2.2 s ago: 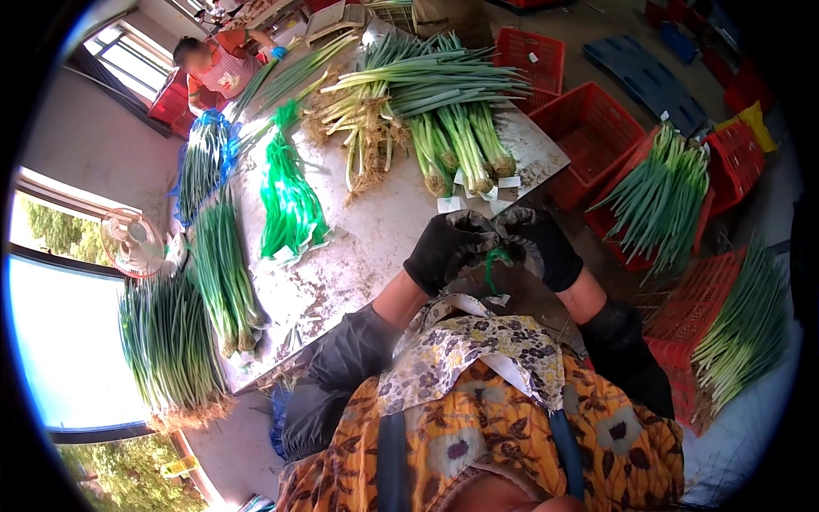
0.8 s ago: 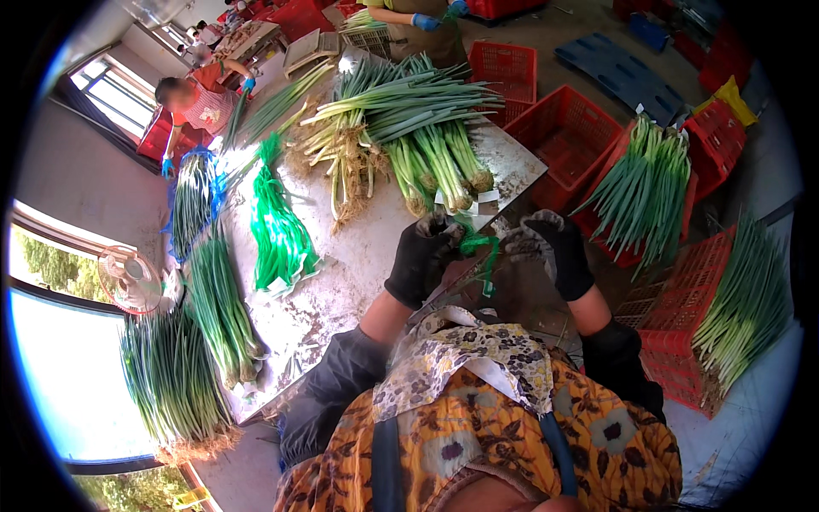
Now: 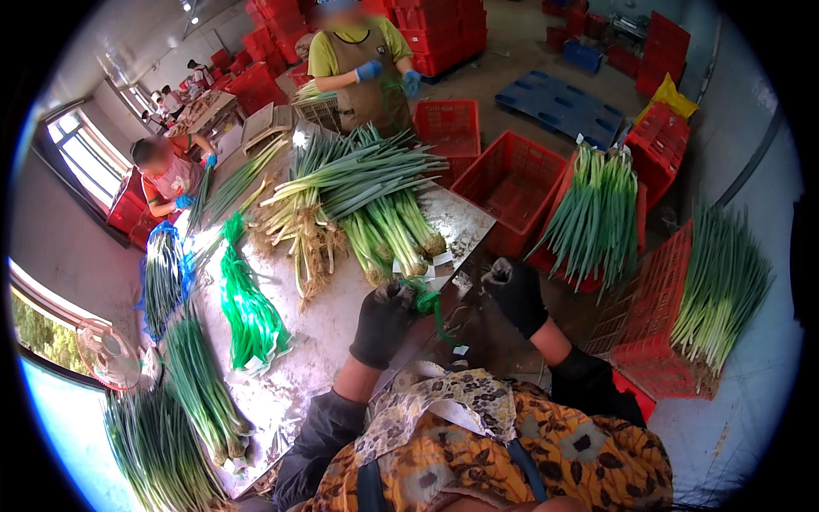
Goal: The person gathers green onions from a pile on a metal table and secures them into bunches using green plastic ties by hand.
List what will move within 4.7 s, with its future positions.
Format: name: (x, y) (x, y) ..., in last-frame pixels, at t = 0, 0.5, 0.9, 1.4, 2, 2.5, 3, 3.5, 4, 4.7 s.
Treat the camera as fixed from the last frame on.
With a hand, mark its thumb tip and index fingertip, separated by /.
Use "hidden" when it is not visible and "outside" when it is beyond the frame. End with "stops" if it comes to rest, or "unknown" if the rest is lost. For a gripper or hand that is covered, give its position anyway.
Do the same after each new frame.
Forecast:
green mesh sleeve with white tag: (430, 305) (444, 312) (449, 301) (436, 308) (422, 298) (380, 287) (385, 303) (359, 301) (350, 312) (357, 306)
left hand: (417, 295)/(420, 293) (438, 296)/(436, 293) (435, 295)/(435, 299) (417, 293)/(423, 285) (410, 292)/(410, 293) (362, 276)/(372, 274) (365, 300)/(368, 294) (348, 303)/(348, 297) (323, 306)/(324, 306) (310, 304)/(318, 299)
right hand: (488, 277)/(495, 280) (455, 292)/(454, 289) (462, 278)/(461, 274) (457, 307)/(455, 300) (475, 262)/(475, 257) (449, 291)/(455, 293) (388, 293)/(390, 289) (360, 300)/(362, 291) (373, 311)/(378, 302) (414, 267)/(411, 267)

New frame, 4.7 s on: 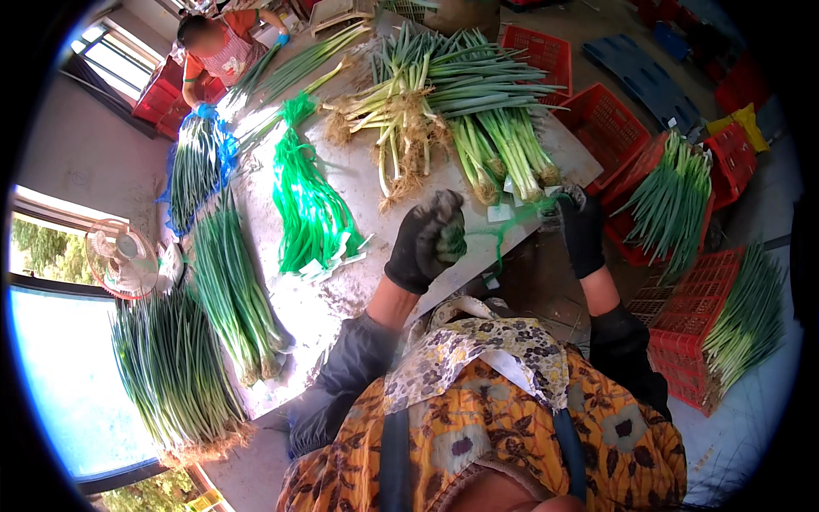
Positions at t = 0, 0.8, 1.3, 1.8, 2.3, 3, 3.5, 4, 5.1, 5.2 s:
green mesh sleeve with white tag: (499, 227) (506, 220) (524, 234) (546, 223) (516, 215) (413, 228) (433, 192) (429, 106) (453, 101) (453, 101)
bunch of green onions: hidden hidden hidden hidden hidden hidden hidden (397, 51) (404, 57) (412, 60)
left hand: (453, 214)/(462, 208) (443, 225)/(448, 223) (480, 233)/(485, 226) (491, 231)/(499, 228) (468, 217)/(470, 211) (368, 187)/(378, 188) (416, 147)/(417, 156) (404, 111)/(394, 106) (440, 111)/(430, 94) (440, 106)/(427, 92)
right hand: (562, 197)/(555, 196) (563, 213)/(551, 213) (568, 218)/(561, 216) (581, 209)/(573, 210) (563, 199)/(553, 202) (485, 244)/(470, 230) (433, 213)/(399, 208) (423, 70)/(431, 61) (444, 98)/(440, 100) (453, 98)/(447, 99)

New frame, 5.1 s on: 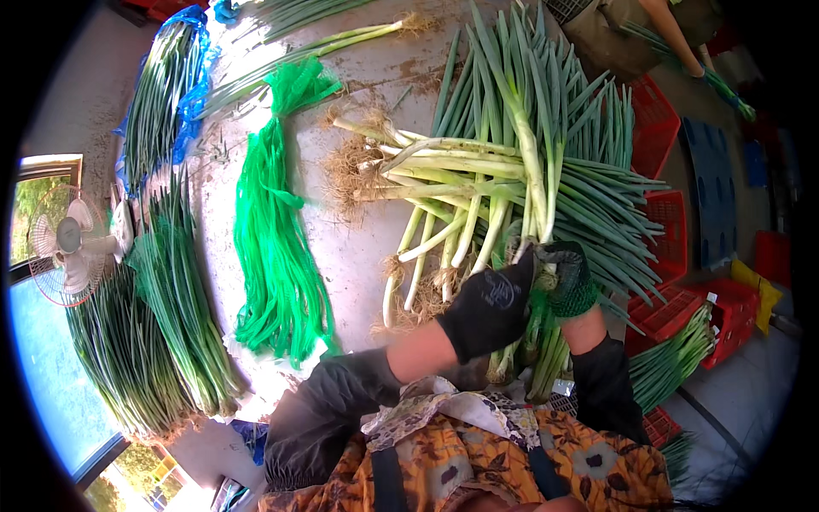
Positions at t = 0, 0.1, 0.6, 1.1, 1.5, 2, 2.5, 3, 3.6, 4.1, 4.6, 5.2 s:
green mesh sleeve with white tag: (548, 292) (547, 296) (526, 360) (460, 474) (451, 496) (452, 507) (485, 495) (513, 500) (507, 454) outside outside outside
bunch of green onions: (531, 134) (538, 138) (561, 188) (270, 494) (337, 500) (350, 511) outside outside (449, 473) (487, 503) outside outside
left hand: (520, 305)/(527, 253) (525, 310)/(525, 265) (492, 351)/(492, 342) (484, 372)/(481, 370) (417, 453)/(432, 452) (422, 492)/(447, 497) outside outside (488, 427)/(492, 417) (482, 470)/(496, 464) outside outside
right hand: (540, 254)/(533, 249) (551, 258)/(542, 254) (524, 303)/(527, 283) (416, 463)/(416, 458) (444, 461)/(446, 460) (466, 474)/(471, 461) (525, 435)/(522, 429) (496, 471)/(485, 467) (485, 459)/(497, 448) (525, 494)/(522, 489) outside outside

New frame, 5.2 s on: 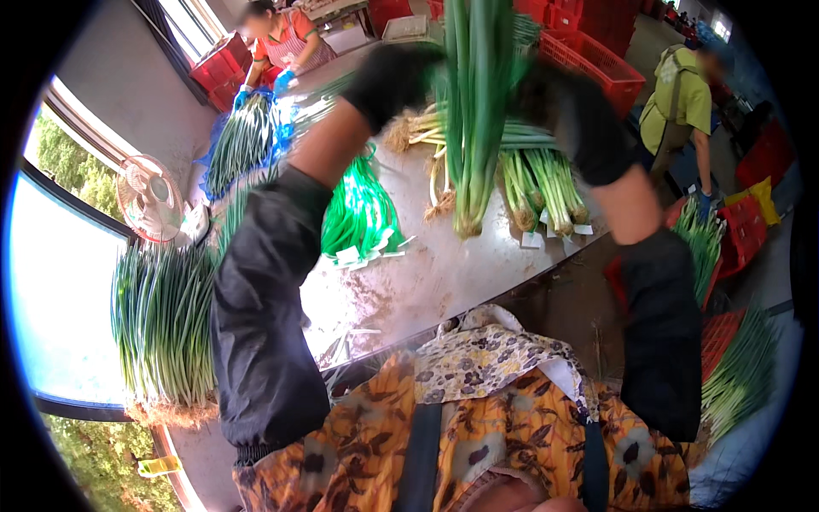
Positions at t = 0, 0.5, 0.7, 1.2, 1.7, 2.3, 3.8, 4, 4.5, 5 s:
green mesh sleeve with white tag: (473, 141) (467, 168) (457, 179) (449, 152) (481, 159) (497, 130) (244, 279) (234, 270) hidden hidden
bunch of green onions: (476, 109) (476, 144) (477, 155) (456, 108) (494, 129) (511, 92) (239, 267) (273, 252) stops
green mesh sleeve with white tag: hidden hidden hidden hidden hidden hidden hidden hidden (420, 236) (475, 238)
bundle of green mesh sleeves: (360, 207) (360, 207) (360, 207) (360, 207) (360, 207) (360, 207) (360, 207) (360, 207) (346, 187) (329, 179)
left hand: (424, 79)/(443, 75) (441, 131)/(452, 125) (444, 124)/(451, 129) (368, 114)/(369, 68) (494, 224)/(487, 189) (498, 195)/(485, 170) (255, 295)/(240, 283) (298, 242)/(297, 237) (371, 220)/(374, 201) (354, 207)/(352, 201)
right hand: (541, 65)/(529, 80) (531, 130)/(532, 116) (481, 225)/(498, 164) (449, 132)/(467, 113) (474, 173)/(490, 141) (657, 60)/(643, 26) (414, 233)/(415, 229) (419, 247)/(422, 233) (469, 262)/(467, 264) (543, 332)/(543, 330)

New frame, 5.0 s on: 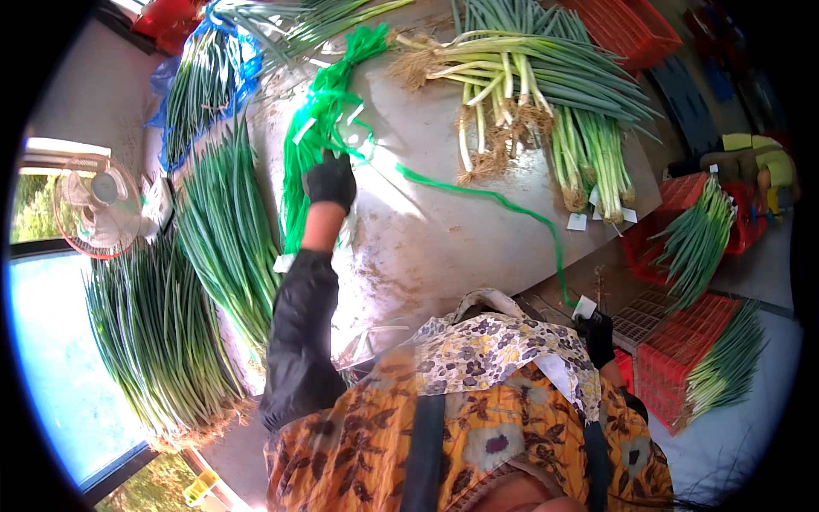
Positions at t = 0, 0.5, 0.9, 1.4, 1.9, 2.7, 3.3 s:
green mesh sleeve with white tag: (505, 205) (553, 255) (547, 286) (647, 345) (663, 307) (669, 324) (664, 325)
left hand: (356, 175)/(352, 165) (557, 209)/(570, 208) (623, 259)/(623, 259) (664, 327)/(658, 322) (673, 285)/(671, 284) (685, 306)/(675, 301) (657, 321)/(656, 317)
right hand: (576, 323)/(576, 319) (592, 335)/(596, 330) (591, 370)/(603, 361) (664, 309)/(666, 301) (645, 356)/(645, 347) (677, 328)/(674, 318) (670, 330)/(664, 327)

